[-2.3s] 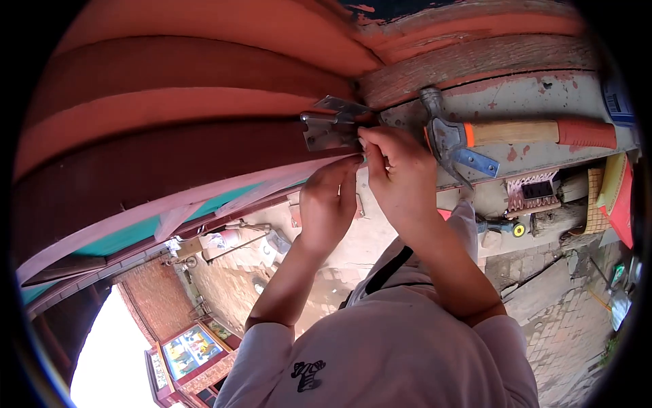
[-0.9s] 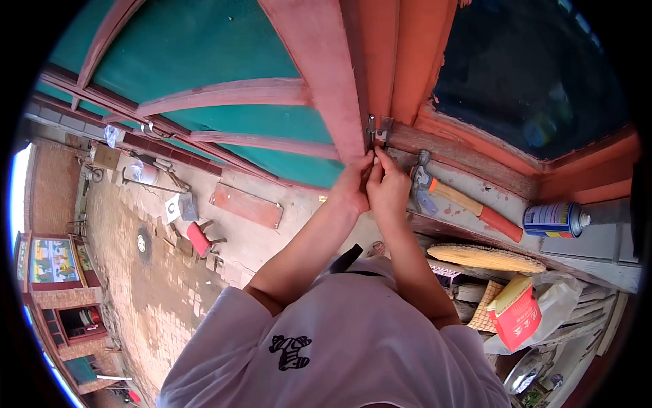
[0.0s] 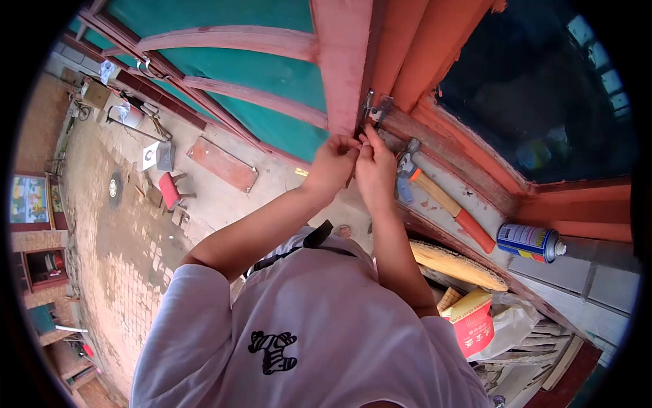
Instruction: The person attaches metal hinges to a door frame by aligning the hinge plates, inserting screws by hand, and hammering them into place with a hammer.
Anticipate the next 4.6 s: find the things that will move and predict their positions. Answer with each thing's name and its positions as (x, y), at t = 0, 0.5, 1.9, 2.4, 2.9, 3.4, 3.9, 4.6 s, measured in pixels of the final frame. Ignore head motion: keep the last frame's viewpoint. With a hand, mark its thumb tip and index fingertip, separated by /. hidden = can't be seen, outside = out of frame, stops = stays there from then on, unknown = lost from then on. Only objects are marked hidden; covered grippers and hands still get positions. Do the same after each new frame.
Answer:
claw hammer with wooden handle and red grip: (440, 196) (440, 196) (440, 196) (440, 196) (440, 196) (440, 202) (390, 231) (362, 193)
small metal screw: (361, 143) hidden (366, 128) hidden hidden hidden hidden hidden
left hand: (356, 147)/(359, 148) (334, 132)/(345, 126) (377, 123)/(374, 120) (362, 131)/(360, 126) (367, 133)/(362, 127) (365, 128)/(361, 128) (369, 130)/(366, 125) (371, 133)/(368, 126)
right hand: (368, 140)/(368, 123) (355, 145)/(362, 126) (372, 134)/(377, 129) (377, 140)/(378, 133) (372, 145)/(380, 133) (457, 229)/(471, 219) (386, 277)/(373, 268) (364, 226)/(344, 220)

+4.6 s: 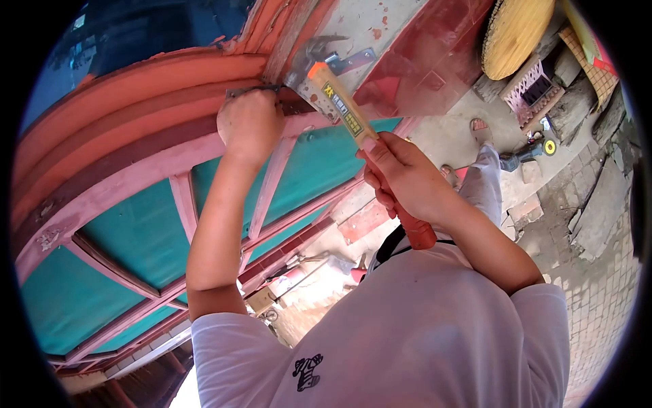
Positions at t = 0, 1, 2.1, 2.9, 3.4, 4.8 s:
claw hammer with wooden handle and red grip: (351, 120) (347, 123) (342, 139) (377, 121) (338, 134) (427, 116)
loose steel hinge plate: (354, 61) (354, 61) (354, 61) (354, 61) (354, 61) (337, 41)
left hand: (275, 105)/(270, 106) (240, 126)/(245, 113) (239, 130)/(239, 122) (239, 131)/(238, 122) stops
right hand: (366, 140)/(361, 162) (360, 142)/(356, 163) (343, 159)/(340, 177) (373, 154)/(362, 166) (340, 153)/(341, 172) (441, 154)/(437, 151)

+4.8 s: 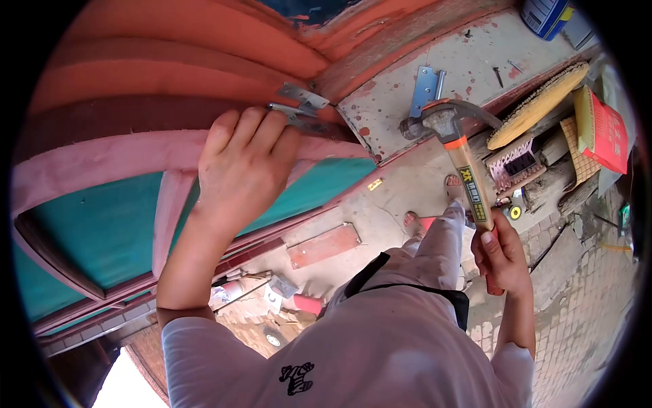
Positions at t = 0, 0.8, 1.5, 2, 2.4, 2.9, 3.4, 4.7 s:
claw hammer with wooden handle and red grip: (470, 189) (391, 179) (401, 190) (437, 197) (394, 197) (371, 186) (368, 185) (377, 186)
red wooden door with green screen: (165, 224) (173, 223) (178, 225) (177, 228) (176, 222) (178, 222) (179, 219) (181, 214)
loose steel hinge plate: (425, 90) (446, 76) stops
left hand: (282, 146)/(287, 134) (282, 143)/(288, 130) (277, 144)/(282, 140) (282, 145)/(284, 140) (280, 151)/(279, 144) (281, 152)/(282, 142) (277, 150)/(286, 137) (276, 149)/(287, 134)
right hand: (481, 229)/(473, 223) (401, 214)/(391, 216) (386, 231)/(380, 226) (413, 234)/(403, 228) (376, 236)/(374, 233) (370, 218)/(367, 219) (365, 218)/(365, 221) (374, 230)/(375, 230)

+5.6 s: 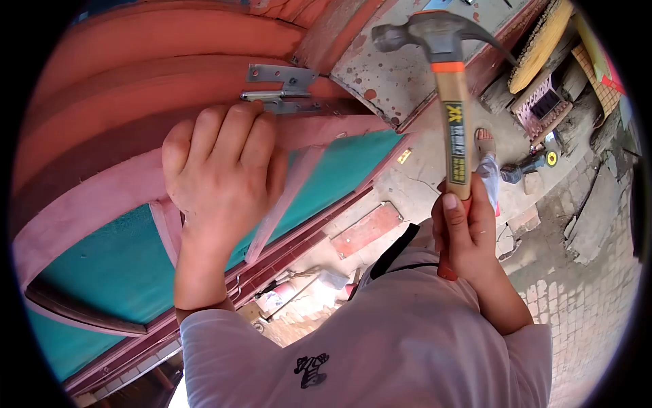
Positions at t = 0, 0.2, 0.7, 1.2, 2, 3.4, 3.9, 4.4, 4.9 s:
claw hammer with wooden handle and red grip: (455, 133) (397, 160) (398, 147) (449, 132) (400, 144) (386, 131) (402, 111) (383, 122) (522, 65)
red wooden door with green screen: (169, 240) (169, 241) (168, 241) (168, 235) (146, 247) (155, 269) (155, 257) (158, 259) (152, 282)
left hand: (258, 140)/(267, 118) (259, 138)/(269, 117) (258, 141)/(268, 118) (265, 136)/(266, 125) (248, 166)/(247, 152) (151, 239)/(159, 252) (151, 239)/(161, 252) (150, 238)/(159, 250) (153, 248)/(150, 257)
right hand: (445, 193)/(442, 192) (402, 210)/(406, 211) (414, 196)/(415, 203) (445, 198)/(442, 200) (413, 190)/(414, 195) (418, 175)/(413, 199) (416, 177)/(417, 192) (412, 181)/(422, 192) (536, 139)/(540, 143)

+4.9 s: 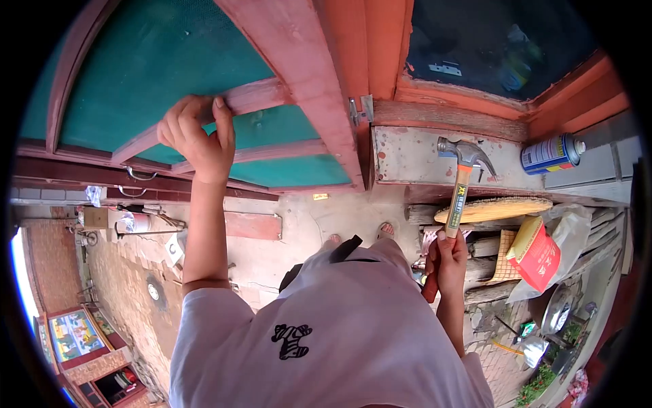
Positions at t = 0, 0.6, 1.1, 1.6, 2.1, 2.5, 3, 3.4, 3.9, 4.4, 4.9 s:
claw hammer with wooden handle and red grip: (457, 204) (435, 177) (418, 168) (416, 170) (412, 170) (414, 172) (406, 126) (454, 194) (494, 226) (515, 239) (512, 238)
red wooden door with green screen: (188, 117) (181, 131) (210, 143) (217, 154) (225, 154) (229, 154) (231, 151) (216, 125) (200, 114) stops
left hand: (219, 100)/(214, 103) (293, 144)/(276, 139) (237, 86)/(233, 103) (236, 84)/(230, 101) (236, 85)/(232, 100) (233, 84)/(232, 101) (234, 83)/(232, 99) (239, 77)/(237, 90) (419, 181)/(424, 176) (492, 172)/(493, 169) (484, 142)/(482, 139)
right hand: (440, 232)/(440, 236) (460, 210)/(466, 194) (455, 170)/(452, 147) (451, 173)/(443, 147) (445, 163)/(437, 140) (449, 173)/(437, 146) (439, 126)/(430, 104) (489, 207)/(488, 187) (497, 254)/(494, 245) (505, 258)/(499, 253) (499, 260)/(497, 253)

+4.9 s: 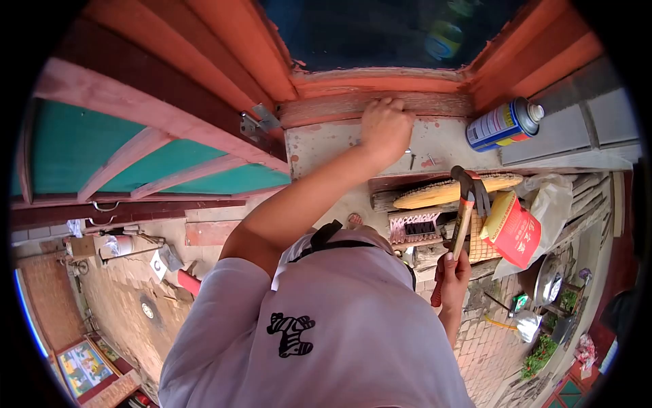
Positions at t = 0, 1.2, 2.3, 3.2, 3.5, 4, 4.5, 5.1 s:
claw hammer with wooden handle and red grip: (461, 226) (386, 198) (383, 192) (315, 138) (287, 140) (283, 127) (287, 124) (309, 128)
left hand: (410, 124)/(408, 121) (258, 120)/(259, 115) (257, 119)/(259, 117) (257, 116)/(261, 112) (257, 116)/(264, 108) (257, 118)/(263, 110) (256, 118)/(261, 111) (256, 118)/(258, 108)
right hand: (446, 253)/(446, 244) (391, 228)/(392, 215) (393, 223)/(396, 202) (346, 140)/(322, 107) (314, 131)/(280, 100) (302, 111)/(273, 86) (309, 109)/(277, 82) (342, 117)/(309, 86)

